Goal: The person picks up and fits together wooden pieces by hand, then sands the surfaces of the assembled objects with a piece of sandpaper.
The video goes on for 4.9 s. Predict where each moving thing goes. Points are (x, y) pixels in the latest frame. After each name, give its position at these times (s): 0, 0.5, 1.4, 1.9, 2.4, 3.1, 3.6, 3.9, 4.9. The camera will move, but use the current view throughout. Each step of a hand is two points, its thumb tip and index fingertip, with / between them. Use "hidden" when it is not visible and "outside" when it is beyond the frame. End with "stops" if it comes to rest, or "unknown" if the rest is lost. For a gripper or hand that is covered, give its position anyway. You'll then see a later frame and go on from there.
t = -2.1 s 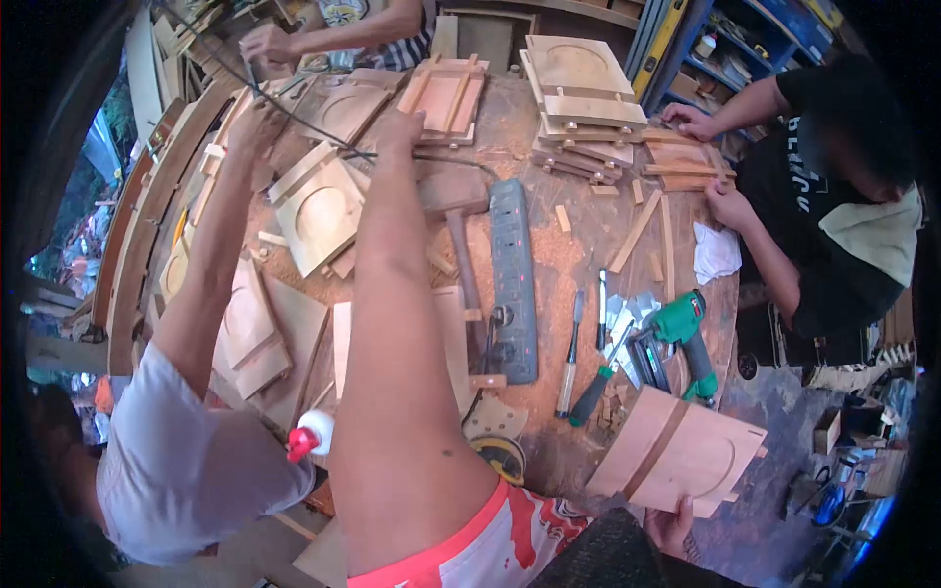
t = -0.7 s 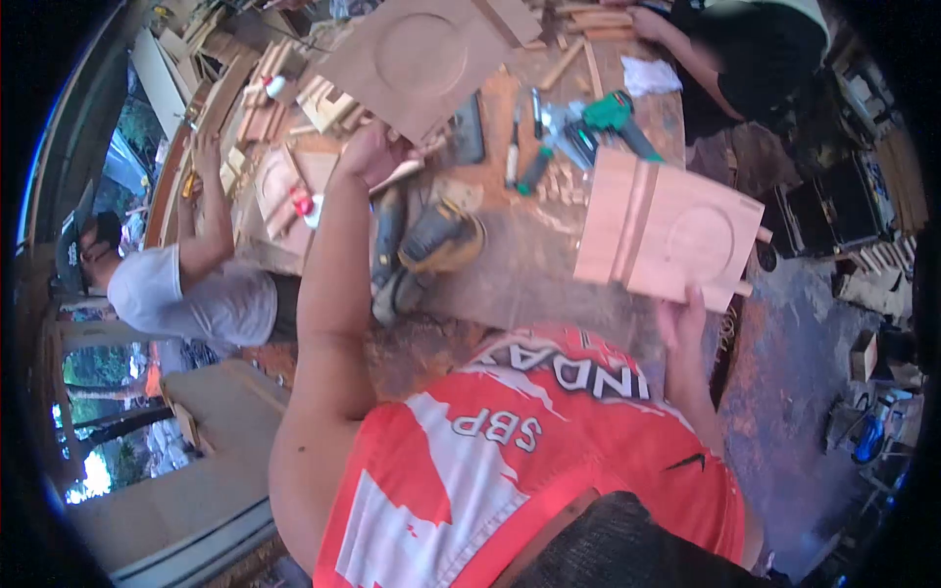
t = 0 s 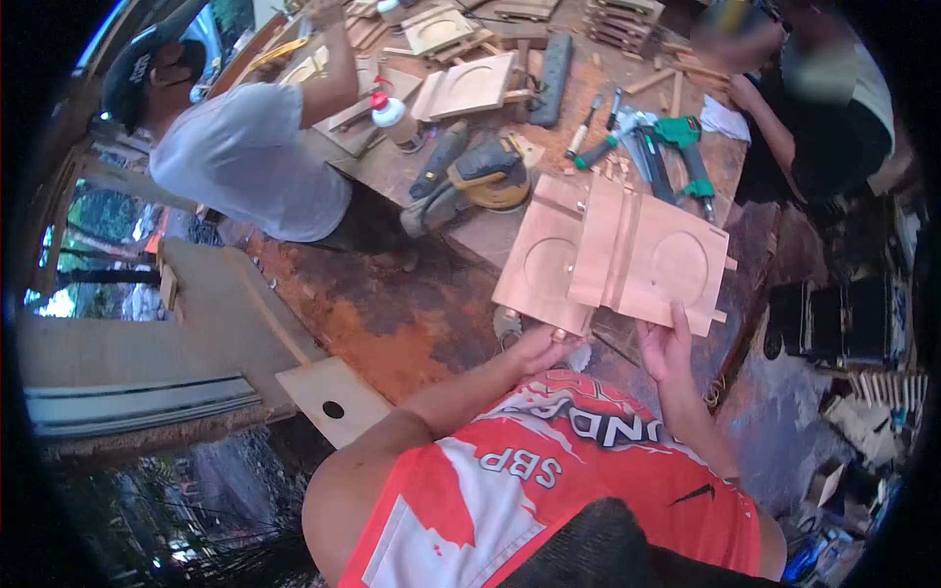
wooden panel with round recess and cross strip: (650, 257) (640, 256) (675, 319) (611, 255) (601, 240) (584, 238) (596, 240) (600, 236) (608, 232)
wooden panel with round recess and cross strip: (544, 257) (552, 262) (574, 256) (513, 279) (521, 268) (541, 298) (541, 298) hidden hidden
left hand: (565, 312)/(579, 313) (589, 342)/(592, 343) (586, 209)/(571, 190) (495, 238)/(499, 249) (514, 242)/(518, 250) (511, 234)/(512, 250) (490, 248)/(488, 252) (152, 347)/(193, 351) (303, 265)/(393, 212)
right hand: (679, 302)/(666, 282) (665, 294)/(654, 280) (680, 368)/(675, 348) (641, 290)/(631, 278) (632, 266)/(624, 256) (619, 254)/(610, 250) (627, 254)/(622, 252) stops

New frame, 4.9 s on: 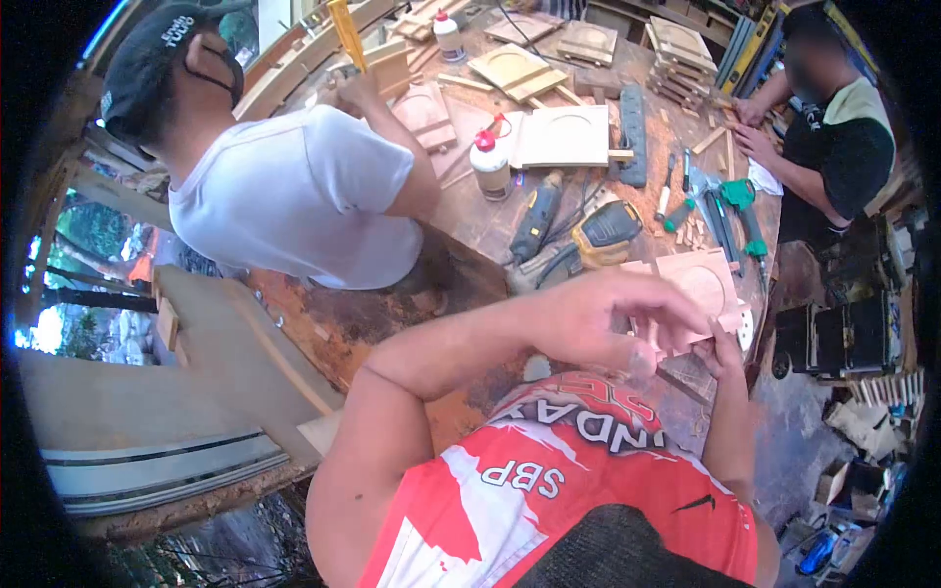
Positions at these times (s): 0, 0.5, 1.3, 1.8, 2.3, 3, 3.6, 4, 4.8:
wooden panel with round recess and cross strip: (694, 291) (685, 307) (681, 309) (684, 312) (687, 308) stops
round white sandpaper disc with holes: (744, 329) (744, 329) (736, 316) (765, 347) (657, 309) (653, 306) (650, 303) (654, 280) (646, 268)
left hand: (650, 391)/(697, 323) (637, 305)/(633, 271) (646, 295)/(629, 272) (643, 289)/(640, 268) (645, 288)/(645, 271) (639, 289)/(640, 272) (635, 290)/(637, 271) (638, 290)/(639, 268) (638, 291)/(637, 260)
right hand: (712, 313)/(703, 312) (712, 322)/(701, 328) (735, 327)/(752, 311) (755, 352)/(761, 341) (652, 326)/(661, 304) (650, 299)/(650, 269) (653, 316)/(653, 282) (659, 299)/(660, 258) (647, 298)/(656, 257)

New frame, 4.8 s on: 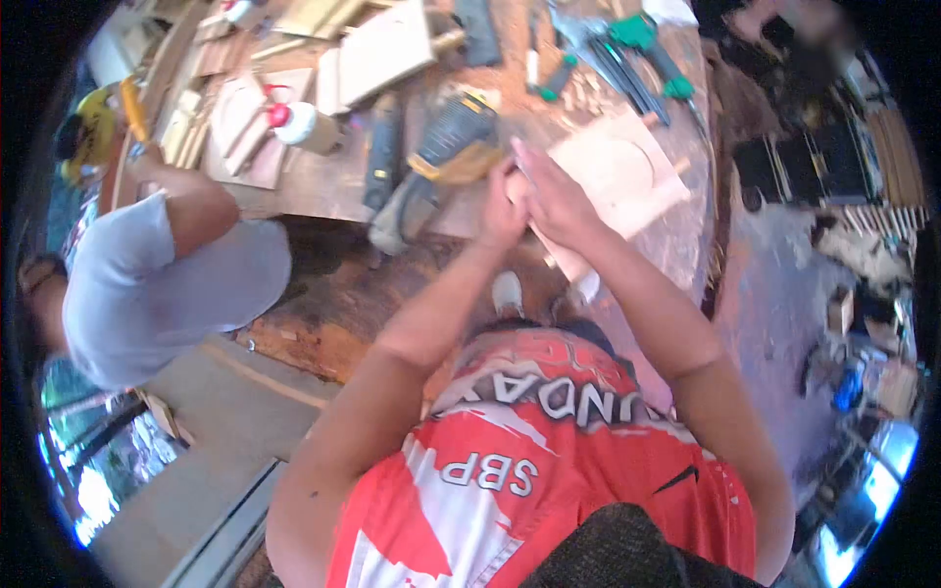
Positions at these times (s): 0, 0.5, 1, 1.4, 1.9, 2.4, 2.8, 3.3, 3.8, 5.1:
round white sandpaper disc with holes: (520, 165) (531, 175) (541, 186) (538, 182) (535, 178) (546, 186) (543, 177) (560, 199) (575, 220) (535, 168)
right hand: (537, 200)/(528, 147) (533, 199)/(529, 168) (540, 195)/(531, 155) (529, 185)/(513, 129) (540, 192)/(524, 139) (558, 200)/(540, 144) (549, 187)/(537, 136) (569, 213)/(555, 158) (582, 227)/(572, 174) (539, 178)/(521, 133)

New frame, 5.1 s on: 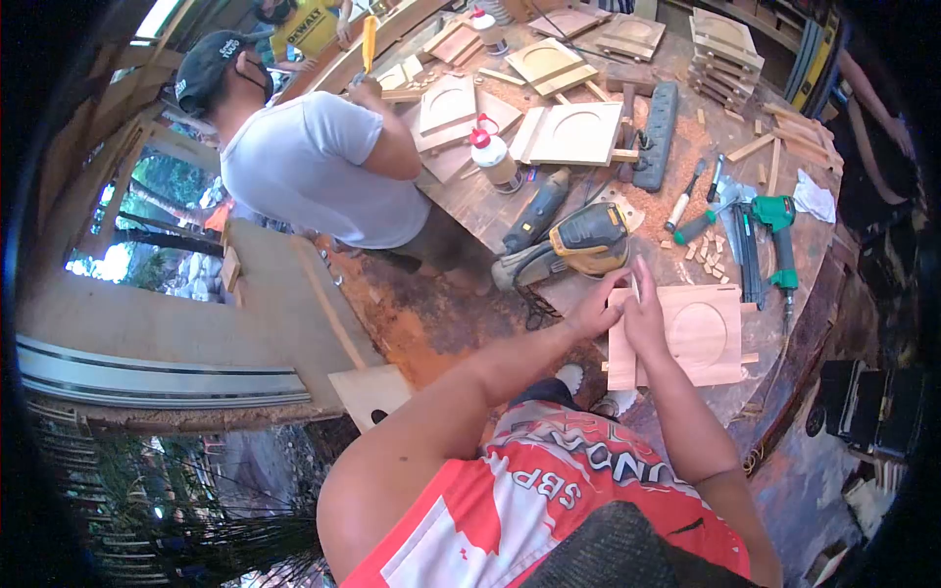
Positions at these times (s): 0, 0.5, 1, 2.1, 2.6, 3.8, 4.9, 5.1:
round white sandpaper disc with holes: (635, 288) (636, 289) (638, 291) (639, 332) (639, 324) (636, 356) (636, 292) (640, 353)
left hand: (619, 302)/(627, 266) (620, 305)/(627, 266) (625, 309)/(630, 269) (626, 309)/(633, 272) (624, 307)/(630, 285) stops
right hand: (633, 297)/(639, 257) (633, 298)/(640, 259) (633, 294)/(640, 263) (635, 343)/(649, 310) (637, 331)/(649, 294) (627, 367)/(644, 325) (634, 309)/(642, 270) (639, 363)/(648, 322)

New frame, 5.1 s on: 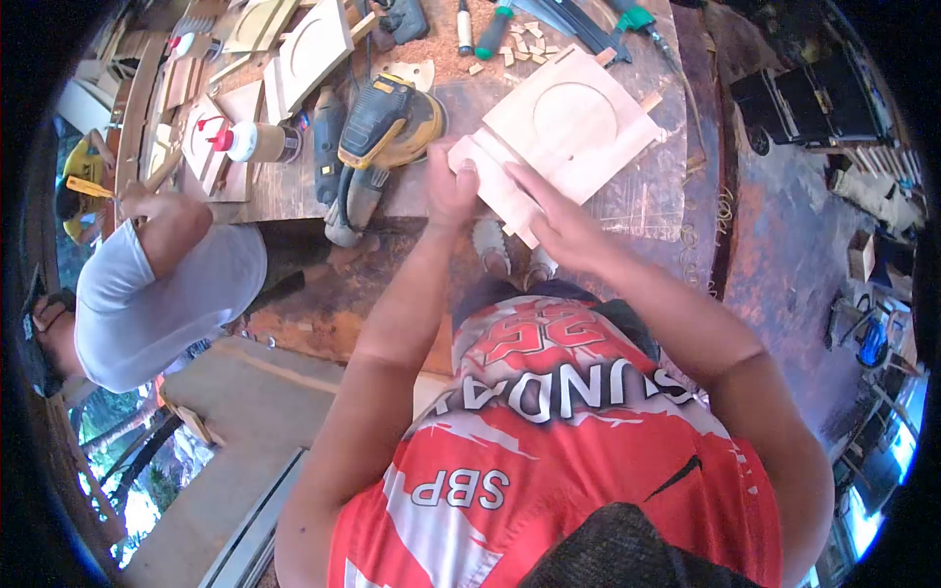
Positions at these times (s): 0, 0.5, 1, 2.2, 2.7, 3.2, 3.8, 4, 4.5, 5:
wooden panel with round recess and cross strip: (556, 140) (559, 143) (549, 145) (538, 148) (540, 145) (540, 146) (549, 143) stops
round white sandpaper disc with holes: (525, 194) (478, 146) (582, 224) (545, 184) (533, 169) (524, 162) (495, 140) (537, 175) (488, 141) (484, 134)
right hand: (533, 205)/(506, 157) (491, 163)/(464, 113) (592, 226)/(563, 179) (535, 184)/(526, 168) (537, 181)/(527, 167) (538, 172)/(520, 160) (507, 155)/(496, 144) (546, 194)/(537, 183) (507, 160)/(496, 148) (502, 152)/(493, 141)

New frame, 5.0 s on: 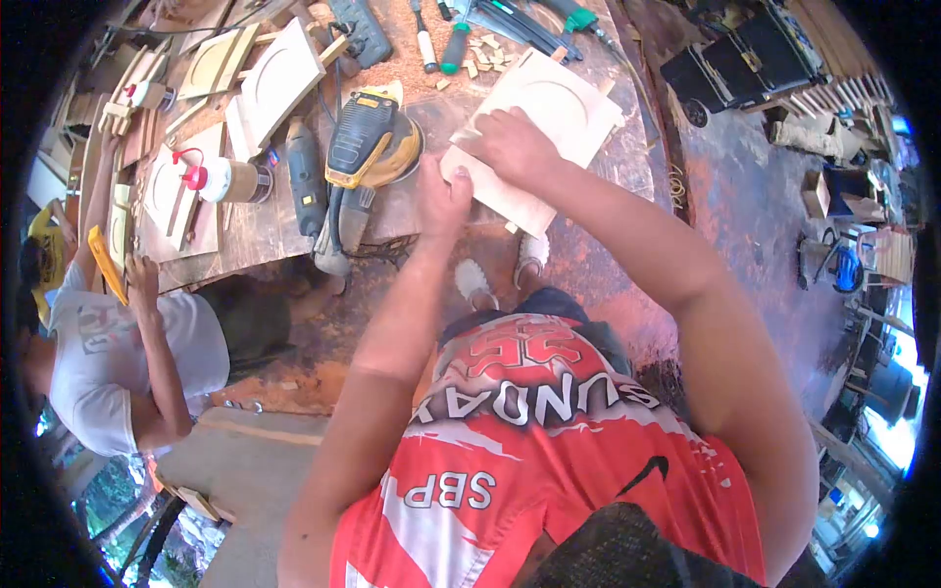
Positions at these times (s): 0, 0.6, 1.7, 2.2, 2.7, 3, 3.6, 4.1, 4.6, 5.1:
wooden panel with round recess and cross strip: (534, 137) (530, 141) (530, 140) (533, 141) (532, 144) (533, 145) (535, 146) (540, 144) (518, 132) (552, 174)
round white sandpaper disc with holes: (466, 140) (549, 191) (463, 140) (478, 147) (551, 194) (483, 149) (625, 262) (645, 244) (693, 238) (693, 193)
left hand: (460, 165)/(449, 149) (460, 165)/(447, 150) (461, 167)/(450, 151) (462, 165)/(448, 150) (461, 166)/(449, 152) (460, 164)/(447, 151) (466, 166)/(451, 148) (540, 117)/(509, 78) (515, 87)/(489, 77) (542, 213)/(515, 199)
right hand: (487, 154)/(475, 146) (558, 201)/(543, 192) (483, 152)/(469, 145) (499, 160)/(482, 152) (561, 205)/(542, 194) (509, 162)/(486, 155) (618, 255)/(624, 228) (648, 224)/(640, 213) (695, 224)/(682, 211) (698, 179)/(681, 155)

